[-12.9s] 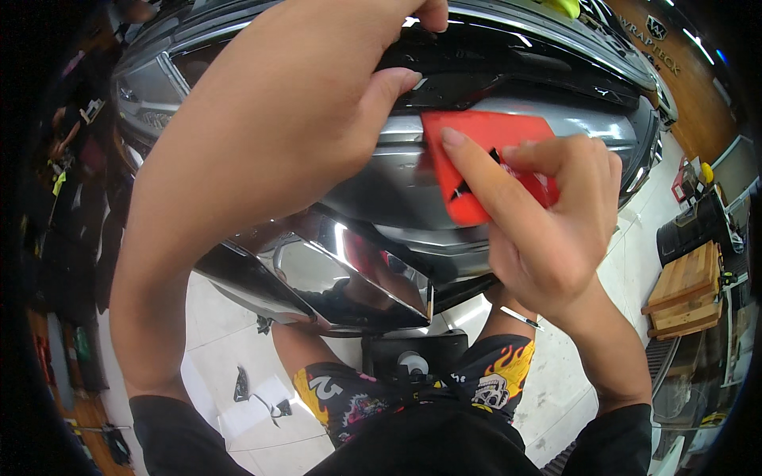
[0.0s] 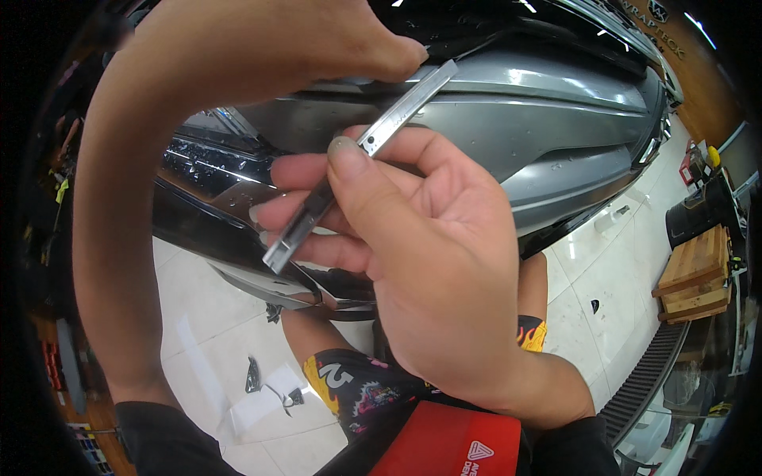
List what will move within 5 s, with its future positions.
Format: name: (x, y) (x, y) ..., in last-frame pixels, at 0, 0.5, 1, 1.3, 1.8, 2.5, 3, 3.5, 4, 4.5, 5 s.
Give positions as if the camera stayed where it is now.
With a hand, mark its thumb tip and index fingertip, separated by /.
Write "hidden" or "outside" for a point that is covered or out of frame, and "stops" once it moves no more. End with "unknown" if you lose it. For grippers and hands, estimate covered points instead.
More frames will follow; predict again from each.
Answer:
slim silver utility knife: (363, 149) (349, 143) (347, 148) (369, 152) (355, 158) (368, 166) (333, 172) (336, 188) (562, 154) (573, 108) (566, 95)
right hand: (344, 140)/(334, 149) (326, 132)/(305, 148) (326, 128)/(305, 151) (342, 140)/(319, 154) (340, 130)/(309, 152) (344, 139)/(316, 150) (321, 146)/(297, 155) (315, 169)/(296, 176) (557, 153)/(527, 106) (563, 81)/(494, 49) (557, 66)/(494, 60)

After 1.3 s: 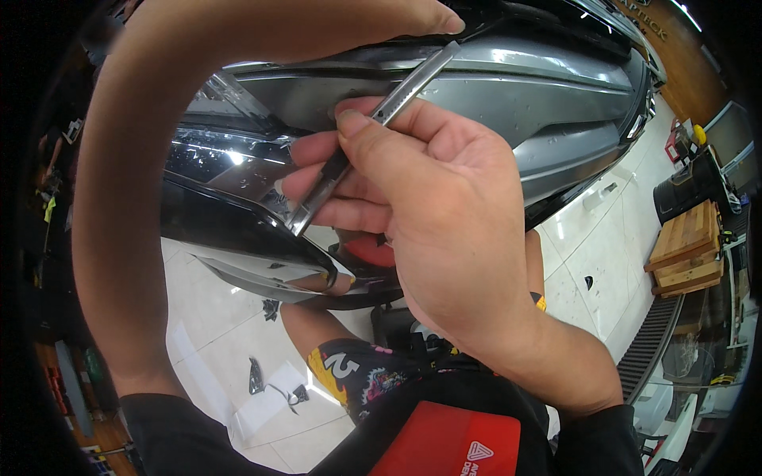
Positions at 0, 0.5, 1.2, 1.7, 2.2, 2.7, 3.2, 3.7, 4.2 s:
slim silver utility knife: (373, 121) (364, 124) (378, 129) (346, 136) (346, 154) (548, 120) (555, 77) (547, 66) (544, 68)
left hand: (450, 12)/outside (461, 14)/outside (454, 20)/outside (436, 13)/outside (445, 9)/outside (454, 1)/outside outside outside (435, 42)/(444, 13)
right hand: (347, 110)/(323, 127) (350, 96)/(318, 122) (357, 103)/(324, 119) (336, 108)/(306, 125) (328, 133)/(303, 148) (544, 118)/(511, 80) (544, 53)/(479, 28) (538, 40)/(478, 39) (532, 42)/(479, 37)

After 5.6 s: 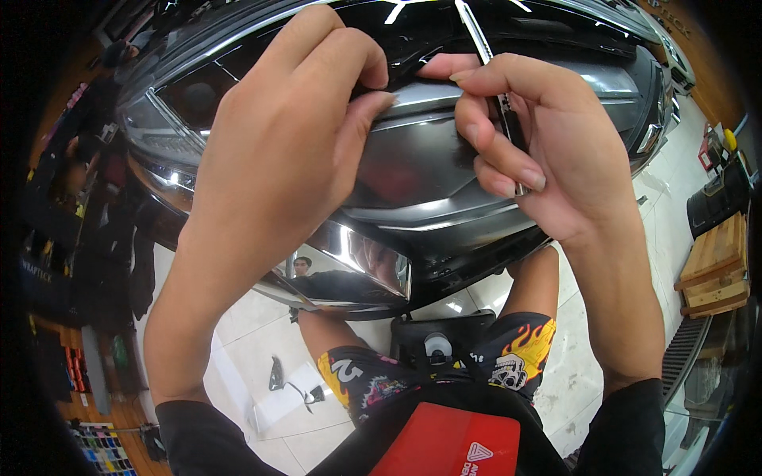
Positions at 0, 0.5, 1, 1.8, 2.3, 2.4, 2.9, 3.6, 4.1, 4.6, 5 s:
slim silver utility knife: (500, 95) (501, 93) (498, 94) (495, 99) (493, 93) (494, 94) (490, 95) (495, 96) (490, 102) (501, 103) (517, 104)
left hand: (374, 104)/(377, 85) (427, 94)/(428, 70) (386, 86)/(391, 75) (395, 101)/(384, 66) (394, 99)/(389, 77) (391, 97)/(387, 78) (382, 89)/(384, 80) (380, 99)/(374, 73) (362, 124)/(369, 100) (365, 132)/(375, 109) (366, 152)/(377, 119)
right hand: (483, 66)/(434, 71) (486, 65)/(437, 71) (484, 65)/(434, 70) (478, 82)/(432, 79) (484, 82)/(439, 87) (482, 77)/(433, 80) (479, 75)/(428, 76) (484, 86)/(432, 81) (482, 105)/(432, 92) (491, 120)/(455, 100) (558, 140)/(506, 75)

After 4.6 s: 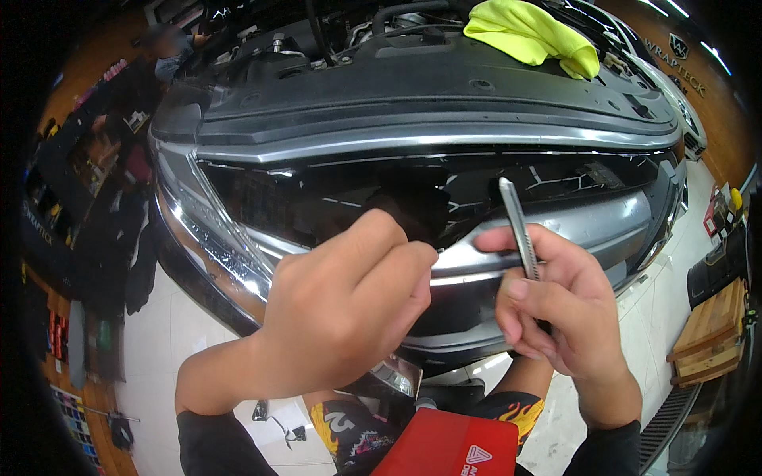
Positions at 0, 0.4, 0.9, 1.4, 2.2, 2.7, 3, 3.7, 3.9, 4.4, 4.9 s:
slim silver utility knife: (527, 262) (540, 259) (516, 258) (514, 259) (515, 259) (516, 260) (516, 260) (513, 259) (509, 259) (523, 263) (514, 253)
left hand: (406, 269)/(421, 257) (405, 287)/(421, 268) (401, 291)/(422, 269) (399, 287)/(424, 266) (397, 285)/(422, 268) (399, 285)/(424, 268) (400, 286)/(425, 265) (398, 287)/(422, 266) (397, 285)/(422, 267) (398, 283)/(424, 264) (404, 268)/(419, 255)
right hand: (515, 285)/(488, 246) (566, 289)/(538, 236) (546, 273)/(535, 253) (546, 270)/(533, 250) (550, 269)/(536, 250) (546, 270)/(531, 251) (549, 271)/(534, 252) (548, 270)/(535, 250) (542, 275)/(530, 248) (553, 268)/(536, 243) (499, 280)/(477, 225)

